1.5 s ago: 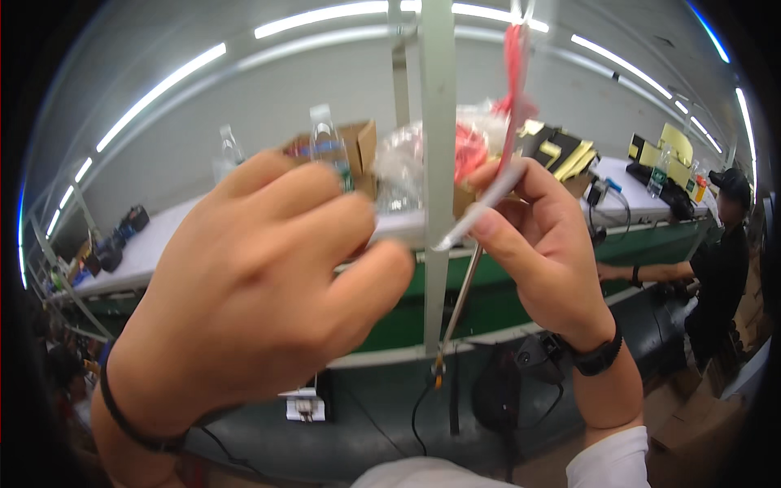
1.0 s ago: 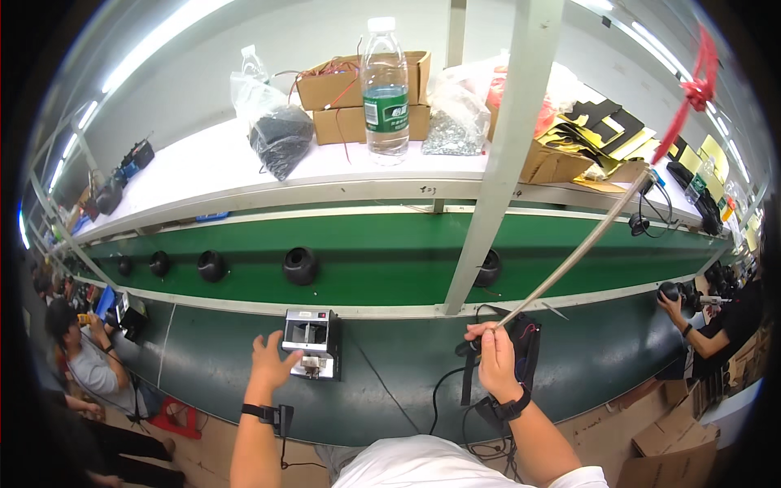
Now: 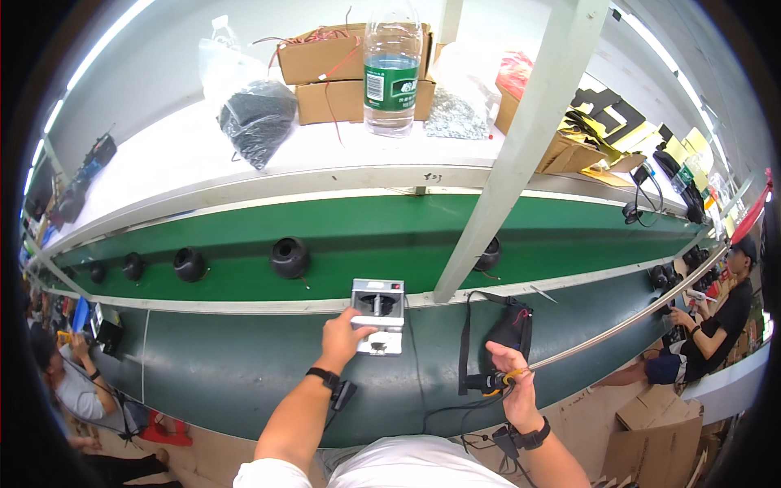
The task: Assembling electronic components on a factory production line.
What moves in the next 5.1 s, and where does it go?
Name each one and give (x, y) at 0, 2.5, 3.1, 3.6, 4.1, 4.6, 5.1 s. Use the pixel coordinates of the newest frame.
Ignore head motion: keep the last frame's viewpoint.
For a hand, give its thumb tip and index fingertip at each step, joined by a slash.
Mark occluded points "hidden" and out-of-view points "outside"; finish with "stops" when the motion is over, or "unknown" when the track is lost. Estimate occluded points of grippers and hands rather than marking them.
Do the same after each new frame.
silver screw feeder box: (377, 316) (421, 313) stops
black electric screwdriver: (486, 382) (506, 370) stops
spring tool hanger with red and white straps: (727, 246) (676, 343) stops
left hand: (374, 330)/(358, 318) (319, 460)/(315, 459) (277, 451)/(276, 451) (247, 432)/(263, 443) (268, 467)/(281, 460) outside (431, 485)/outside

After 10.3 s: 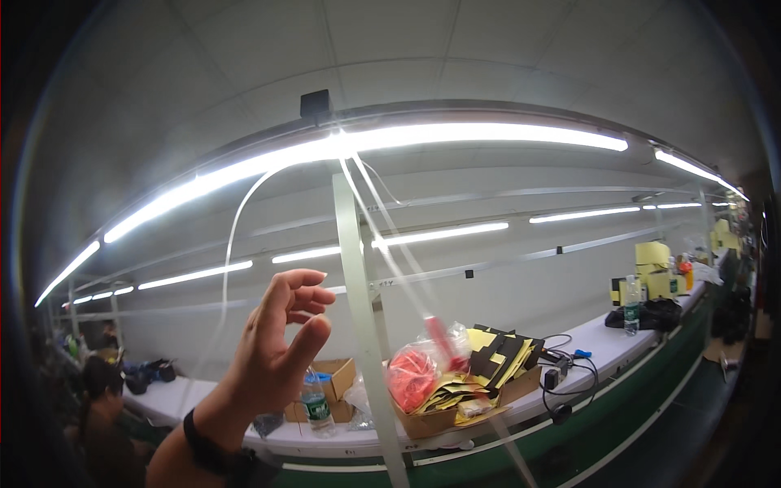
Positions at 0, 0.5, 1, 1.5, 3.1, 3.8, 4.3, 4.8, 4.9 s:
spring tool hanger with red and white straps: (476, 390) (447, 437) (414, 401) (405, 435) (406, 452) (433, 412) (505, 387) (473, 402) (507, 388)
left hand: (328, 322)/(319, 281) outside unknown
right hand: outside outside (585, 486)/outside outside outside (547, 487)/outside (586, 457)/(585, 472) (580, 467)/(578, 484) (572, 477)/outside

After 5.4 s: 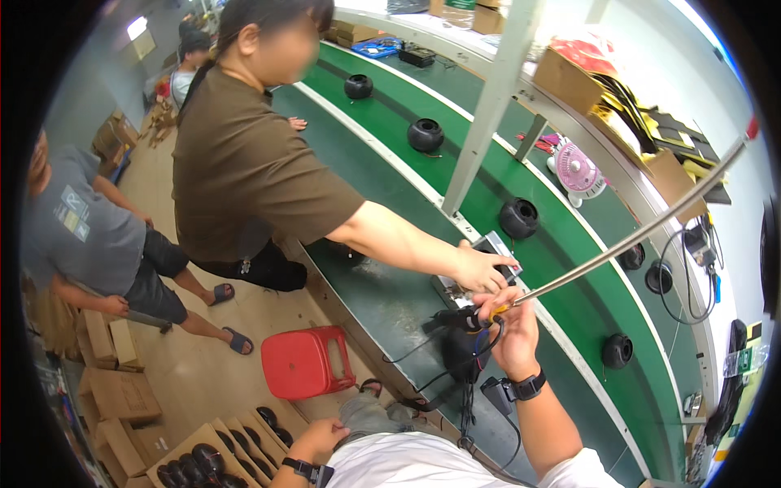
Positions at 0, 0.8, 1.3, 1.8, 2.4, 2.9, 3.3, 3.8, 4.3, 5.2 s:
spring tool hanger with red and white straps: (738, 146) (661, 275) stops
red plastic stool: (303, 362) (309, 356) (375, 382) hidden hidden hidden (381, 383) hidden hidden hidden
black waist bag: (464, 351) (538, 345) (540, 355) (534, 343) stops
small pink desk fan: (576, 168) (576, 168) (576, 168) (576, 168) (569, 179) (565, 185) (571, 178) (581, 168) stops
left hand: (349, 431)/(341, 428) (303, 355)/(275, 344) (373, 381)/(348, 352) (353, 341)/(341, 338) (386, 303)/(373, 310) (386, 311)/(375, 315) (375, 311)/(365, 308) (322, 359)/(315, 355) (318, 376)/(314, 369) (342, 258)/(369, 210)
right hand: (533, 294)/(499, 300) (523, 362)/(535, 337) (516, 369)/(534, 347) (536, 323)/(544, 321) (573, 198)/(581, 193) (584, 197)/(594, 197) (569, 239)/(573, 234) (425, 391)/(427, 366) (435, 399)/(446, 394) (471, 382)/(479, 383)

